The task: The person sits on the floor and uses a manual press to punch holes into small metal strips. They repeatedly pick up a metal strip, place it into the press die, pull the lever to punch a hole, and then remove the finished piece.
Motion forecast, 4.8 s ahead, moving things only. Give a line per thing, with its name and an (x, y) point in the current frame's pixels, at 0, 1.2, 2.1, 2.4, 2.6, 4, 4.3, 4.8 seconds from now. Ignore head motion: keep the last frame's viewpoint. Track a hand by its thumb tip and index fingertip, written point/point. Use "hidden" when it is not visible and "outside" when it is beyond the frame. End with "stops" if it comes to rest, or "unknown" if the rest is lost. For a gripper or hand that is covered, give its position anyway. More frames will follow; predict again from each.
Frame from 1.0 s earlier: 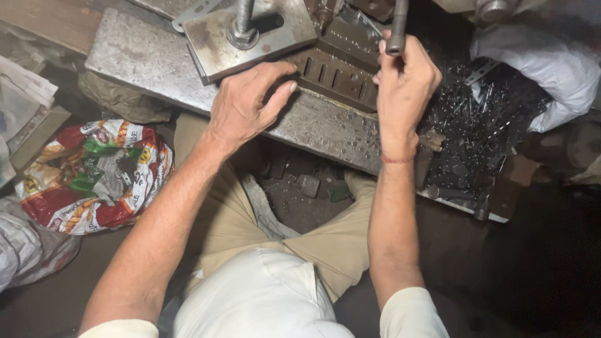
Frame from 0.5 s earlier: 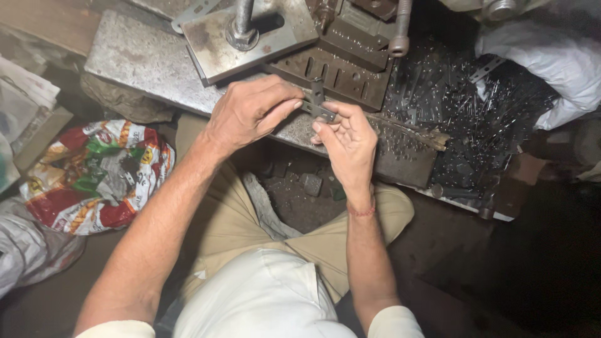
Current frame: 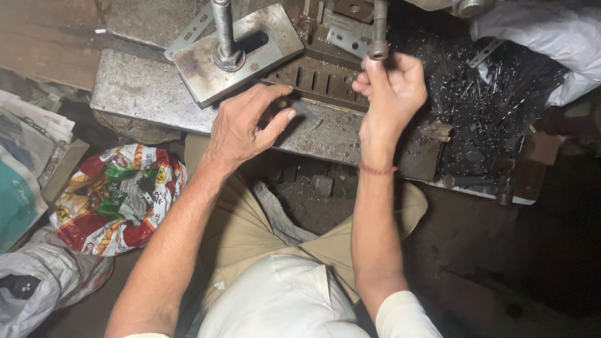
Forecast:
small perforated metal strip: hidden hidden (309, 144) (303, 150) (292, 159) (140, 196) stops
small perforated metal strip: (347, 41) (336, 28) hidden hidden hidden hidden (317, 67) (317, 67)
small perforated metal strip: hidden hidden hidden hidden (431, 79) (400, 26) (359, 61) (304, 108)
left hand: (293, 114)/(286, 88) (286, 103)/(283, 91) (305, 166)/(310, 146) (305, 166)/(307, 154) (290, 175)/(284, 170) (282, 105)/(274, 91) (280, 100)/(272, 92) (283, 120)/(281, 95)
right hand: (374, 56)/(384, 56) (352, 20)/(360, 33) (445, 98)/(457, 72) (435, 85)/(446, 58) (445, 92)/(454, 78) (404, 40)/(411, 19) (384, 48)/(386, 30) (325, 116)/(320, 104)

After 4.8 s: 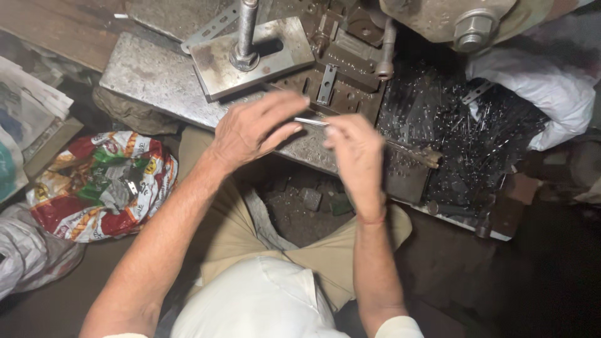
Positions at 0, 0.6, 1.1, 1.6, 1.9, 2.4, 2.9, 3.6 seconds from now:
small perforated metal strip: (327, 84) (327, 84) (327, 84) (327, 84) (327, 84) (316, 73) (278, 153) (117, 192)
small perforated metal strip: (313, 121) (355, 64) (351, 39) (348, 37) (355, 45) hidden hidden hidden
left hand: (295, 130)/(297, 107) (301, 129)/(296, 99) (299, 124)/(294, 104) (299, 123)/(293, 105) (298, 123)/(295, 107) (316, 109)/(321, 90) (273, 168)/(274, 158) (124, 199)/(106, 187)
right hand: (332, 130)/(328, 119) (379, 83)/(388, 83) (369, 51)/(375, 51) (362, 42)/(370, 55) (362, 77)/(378, 80) (407, 146)/(414, 144) (409, 102)/(424, 93) (490, 107)/(488, 105)

